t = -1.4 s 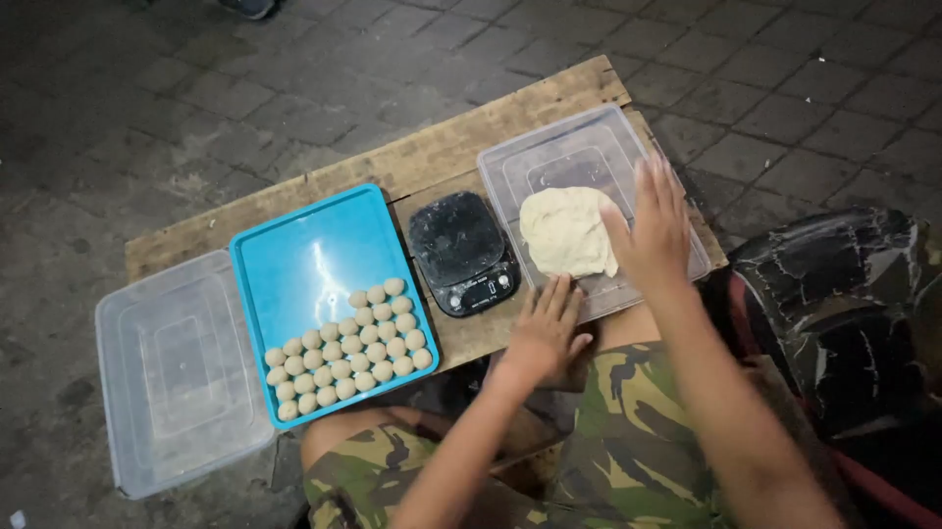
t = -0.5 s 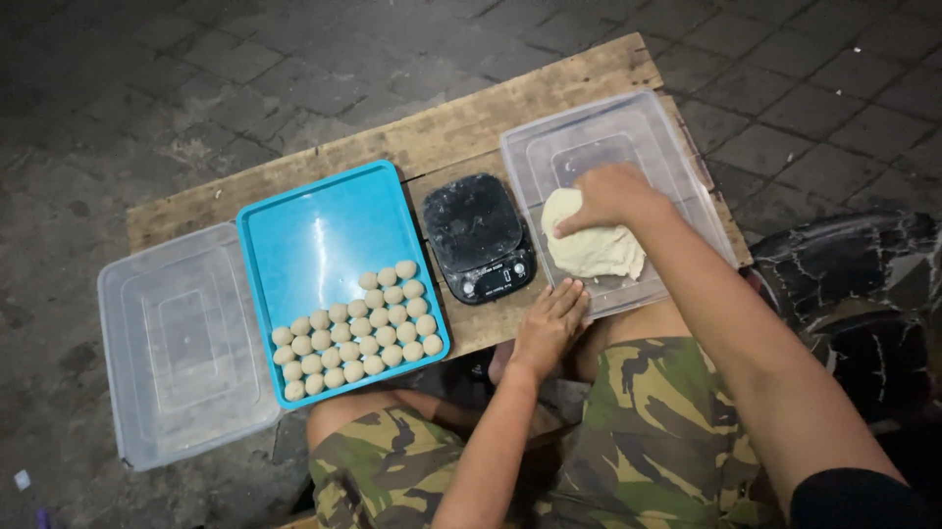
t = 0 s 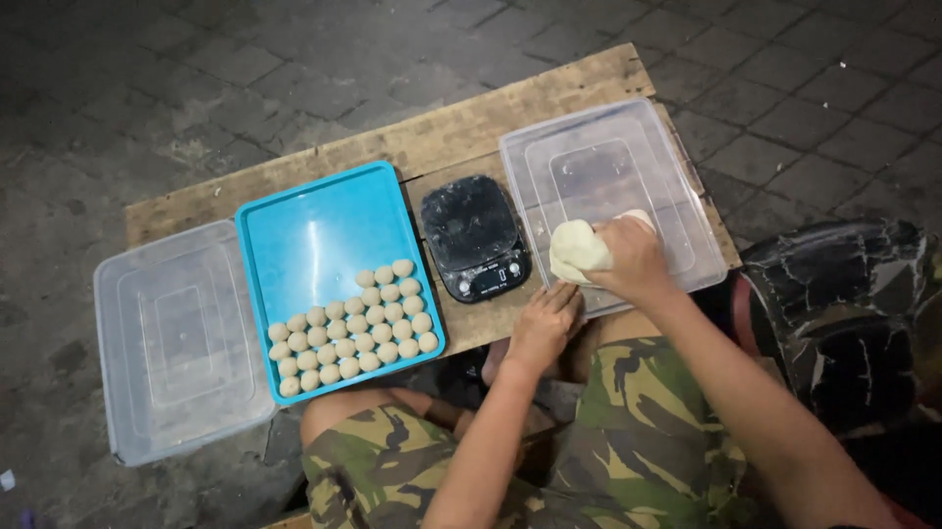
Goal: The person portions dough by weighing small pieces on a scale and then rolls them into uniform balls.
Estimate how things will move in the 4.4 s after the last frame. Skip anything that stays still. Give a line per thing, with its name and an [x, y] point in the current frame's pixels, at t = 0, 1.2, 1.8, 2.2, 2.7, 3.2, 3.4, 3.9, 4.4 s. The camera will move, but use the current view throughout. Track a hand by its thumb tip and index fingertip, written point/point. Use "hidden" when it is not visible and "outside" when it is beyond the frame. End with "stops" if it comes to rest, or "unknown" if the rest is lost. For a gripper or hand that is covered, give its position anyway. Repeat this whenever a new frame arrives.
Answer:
large lump of dough: [592, 250] [643, 212] [583, 221] [592, 210] [613, 210] [601, 215] [604, 216] [587, 222] [590, 223]
left hand: [581, 321]/[579, 297] [583, 314]/[584, 299] [583, 329]/[586, 302] [635, 223]/[617, 184] [630, 244]/[596, 175] [623, 256]/[594, 179] [629, 256]/[594, 178] [662, 254]/[676, 193] [643, 229]/[658, 195]
right hand: [580, 266]/[594, 236] [655, 198]/[674, 168] [565, 206]/[601, 154] [630, 188]/[613, 176] [715, 166]/[712, 124] [634, 244]/[643, 184] [641, 248]/[644, 194] [648, 242]/[655, 219] [673, 245]/[666, 250]

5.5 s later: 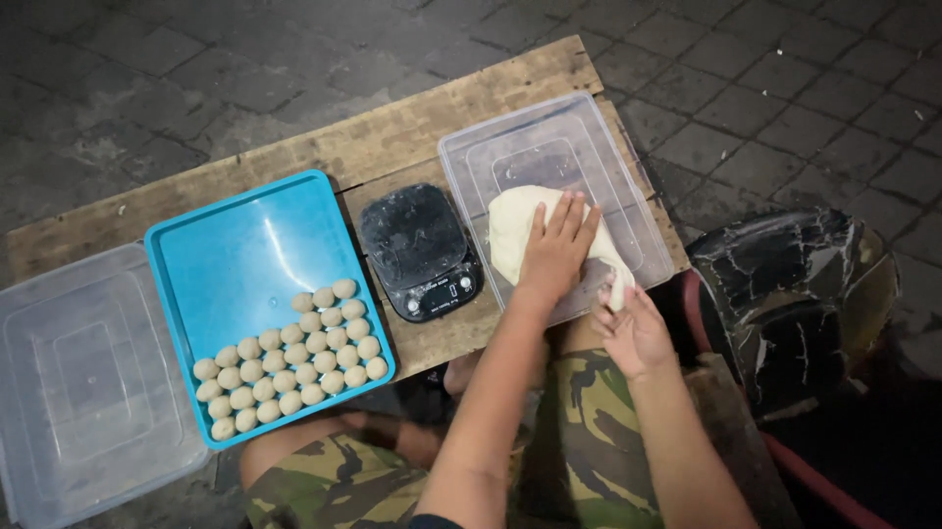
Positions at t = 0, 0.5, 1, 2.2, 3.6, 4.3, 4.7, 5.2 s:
small dough portion: hidden [524, 303] [421, 241] [399, 255] [426, 409] [463, 375] [484, 351] [464, 380]
left hand: [579, 252]/[597, 210] [529, 297]/[532, 293] [420, 243]/[409, 215] [482, 440]/[467, 441] [404, 397]/[419, 415] [444, 366]/[450, 392] [483, 355]/[476, 335] [466, 365]/[466, 375]
right hand: [625, 286]/[609, 280] [534, 319]/[533, 278] [568, 293]/[582, 259] [475, 291]/[472, 272] [432, 377]/[427, 387] [475, 342]/[472, 349] [499, 322]/[488, 326] [476, 394]/[465, 357]

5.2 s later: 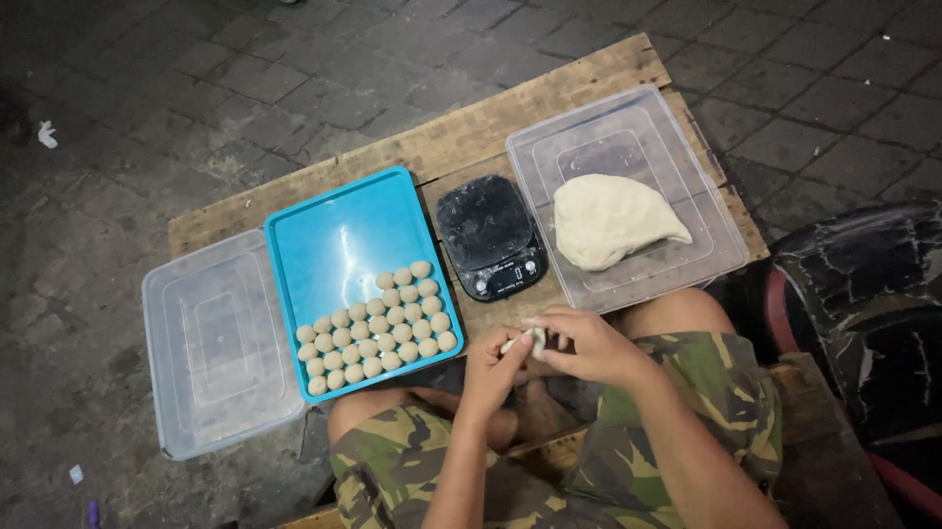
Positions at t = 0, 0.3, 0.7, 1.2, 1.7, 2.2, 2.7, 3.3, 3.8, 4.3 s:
small dough portion: [527, 342] [517, 342] [460, 305] [480, 210] [488, 212] [484, 218] [484, 218] [485, 221] [535, 275] [524, 301]
tiny dough scrap: hidden hidden [582, 305] [600, 263] [596, 262] [598, 269] [600, 276] [593, 287] stops
left hand: [529, 329]/[529, 339] [529, 333]/[529, 343] [464, 300]/[441, 275] [480, 218]/[481, 201] [493, 214]/[481, 181] [525, 366]/[501, 392] [482, 275]/[481, 256] [488, 237]/[479, 207] [529, 273]/[532, 259] [536, 291]/[534, 294]
right hand: [537, 356]/[528, 322] [532, 344]/[540, 344] [583, 308]/[579, 309] [597, 269]/[598, 260] [595, 267]/[601, 263] [603, 264]/[596, 278] [597, 276]/[607, 285] [609, 260]/[623, 282] [548, 293]/[560, 279] [538, 311]/[542, 307]

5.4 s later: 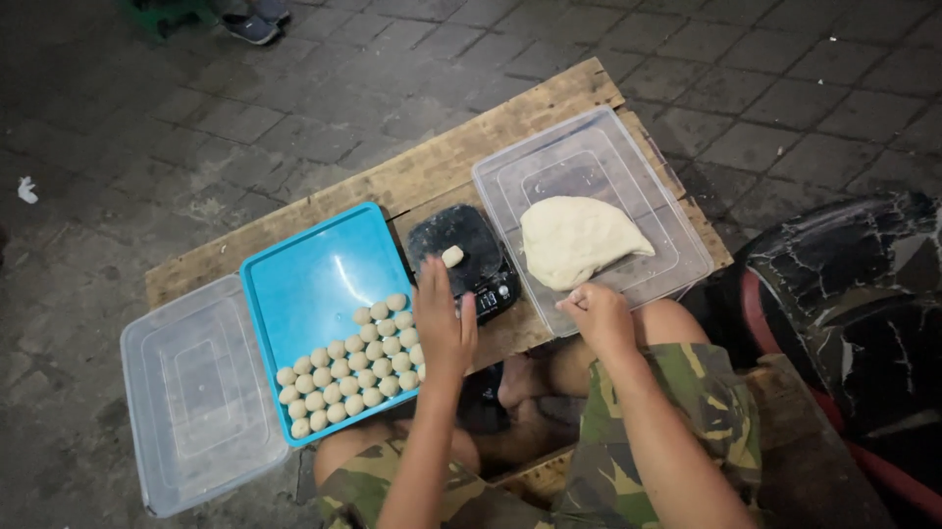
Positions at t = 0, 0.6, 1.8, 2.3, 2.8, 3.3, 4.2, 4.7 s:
small dough portion: [452, 256] [452, 256] [466, 458] [487, 471] hidden hidden hidden [469, 441]
left hand: [469, 295]/[440, 261] [490, 413]/[492, 387] [434, 406]/[466, 371] [418, 454]/[443, 395] [418, 466]/[424, 424] [473, 457]/[501, 422] [438, 446]/[463, 404] [446, 419]/[460, 425]
right hand: [563, 305]/[571, 303] [560, 307]/[572, 309] [441, 490]/[429, 427] [461, 484]/[459, 410] outside/[443, 440] [463, 510]/[454, 405] outside/[410, 482] [476, 484]/[467, 397]

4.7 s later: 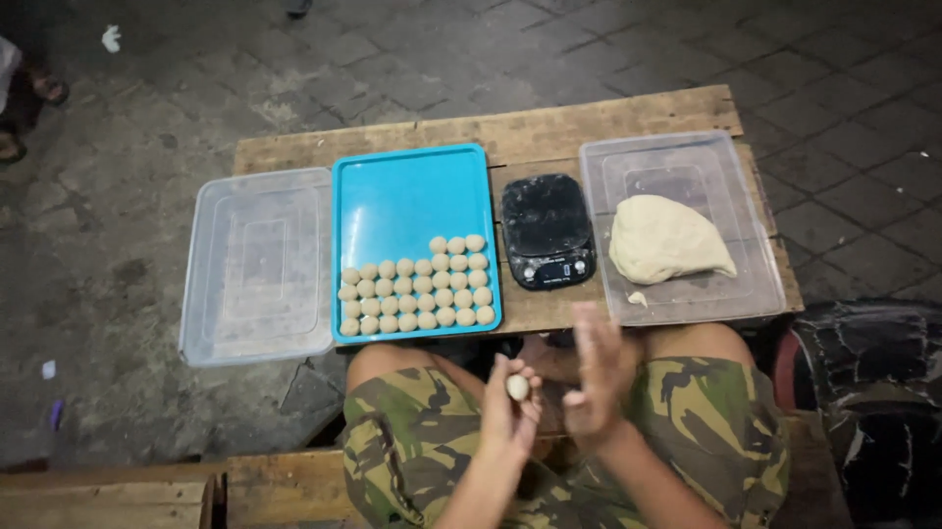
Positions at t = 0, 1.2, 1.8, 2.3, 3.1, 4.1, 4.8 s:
large lump of dough: [665, 240] [665, 240] [659, 235] [664, 241] [689, 220] [686, 225] [673, 230]
small dough portion: [518, 386] hidden [421, 251] stops
left hand: [503, 359]/[516, 369] [458, 227]/[453, 221] [678, 296]/[669, 257] [625, 324]/[633, 305] [616, 332]/[628, 310] [669, 231]/[680, 206] [697, 192]/[689, 191]
right hand: [576, 397]/[586, 321] [651, 309]/[666, 288] [659, 221]/[684, 195] [657, 236]/[682, 213] [684, 216]/[710, 193] [638, 247]/[674, 197] [656, 263]/[703, 222]

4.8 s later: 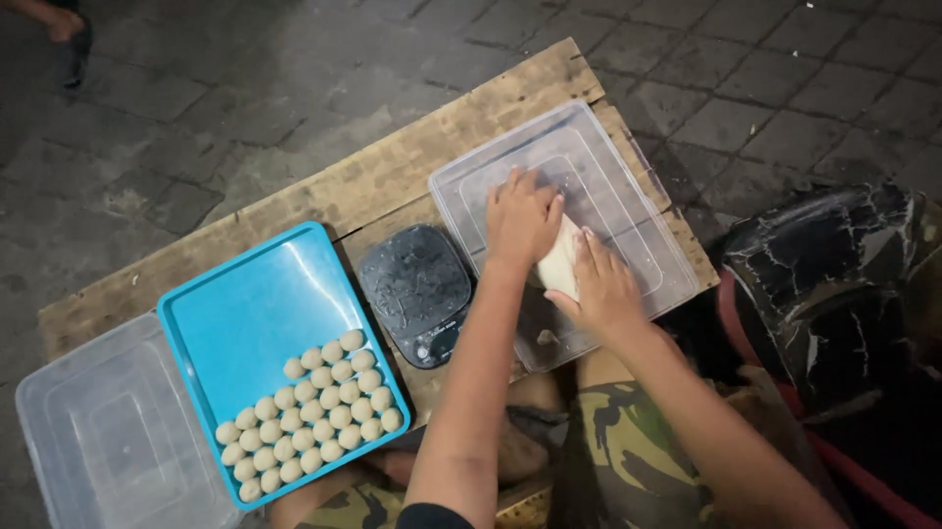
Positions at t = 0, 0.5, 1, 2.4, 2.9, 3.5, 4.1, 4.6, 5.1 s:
large lump of dough: [553, 250] [558, 258] [546, 250] [557, 247] [564, 246] [555, 246] [566, 251] [556, 239] [540, 230]
left hand: [564, 199]/[558, 193] [560, 198]/[561, 177] [571, 200]/[563, 210] [511, 248]/[492, 226] [510, 242]/[502, 218] [565, 197]/[563, 201] [577, 222]/[575, 194] [621, 268]/[600, 267] [526, 274]/[535, 269]
right hand: [547, 296]/[580, 236] [575, 245]/[596, 215] [558, 271]/[574, 237] [631, 177]/[576, 174] [614, 186]/[570, 186] [550, 289]/[578, 230] [586, 319]/[605, 264] [577, 314]/[610, 267] [563, 277]/[580, 222]

